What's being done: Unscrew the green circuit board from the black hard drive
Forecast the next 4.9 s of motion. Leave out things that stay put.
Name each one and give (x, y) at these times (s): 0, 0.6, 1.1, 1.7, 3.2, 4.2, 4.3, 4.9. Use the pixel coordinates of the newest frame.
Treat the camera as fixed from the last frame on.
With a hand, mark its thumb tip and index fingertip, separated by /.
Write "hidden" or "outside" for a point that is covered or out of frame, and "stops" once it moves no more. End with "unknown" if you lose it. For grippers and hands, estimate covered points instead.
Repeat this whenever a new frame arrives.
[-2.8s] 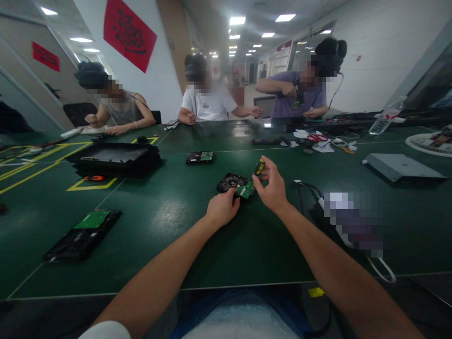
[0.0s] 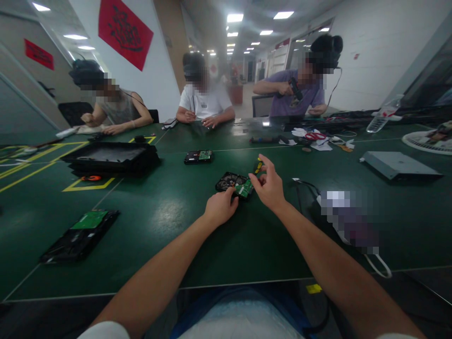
right hand: (253, 175)/(261, 155) (254, 174)/(261, 154) (255, 174)/(262, 154) (255, 175)/(262, 154) (259, 167)/(260, 153) (257, 176)/(264, 155) (256, 177)/(264, 156) (259, 167)/(259, 151)

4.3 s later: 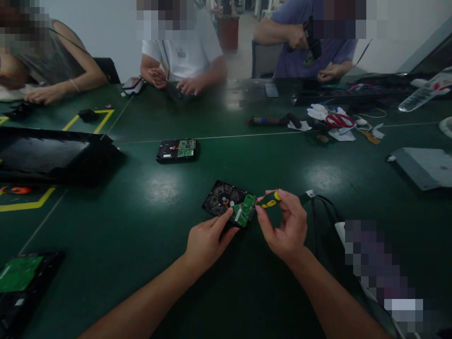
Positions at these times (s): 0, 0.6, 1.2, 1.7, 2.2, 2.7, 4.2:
yellow and black screwdriver: (268, 201) (271, 196) (266, 193) (263, 187) (256, 183) (255, 180) (262, 181)
black hard drive with green circuit board: (230, 203) (232, 204) (231, 205) (238, 192) (240, 187) stops
left hand: (235, 228)/(232, 210) (237, 227)/(232, 210) (237, 223)/(232, 209) (242, 221)/(236, 194) (247, 215)/(239, 189) (247, 211)/(240, 186) (245, 210)/(241, 192)
right hand: (262, 211)/(280, 193) (269, 205)/(273, 186) (266, 191)/(268, 188) (263, 176)/(264, 177) (257, 175)/(257, 174) (255, 169)/(249, 173) (258, 168)/(257, 173)

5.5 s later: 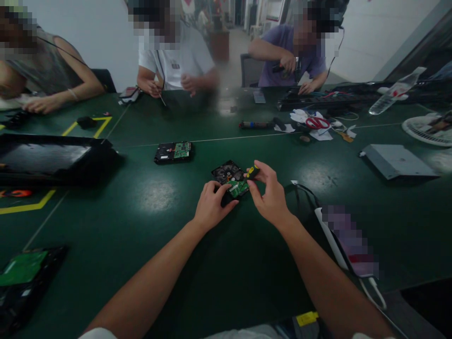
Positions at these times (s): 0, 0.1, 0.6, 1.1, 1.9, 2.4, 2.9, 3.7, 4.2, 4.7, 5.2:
yellow and black screwdriver: (250, 173) (252, 173) (258, 178) stops
right hand: (251, 182)/(254, 161) (250, 183)/(256, 163) (251, 185)/(266, 165) (249, 188)/(261, 167) (250, 187)/(264, 169) (251, 187)/(266, 169) (251, 188)/(266, 169) (249, 188)/(260, 170) (249, 187)/(262, 168) stops

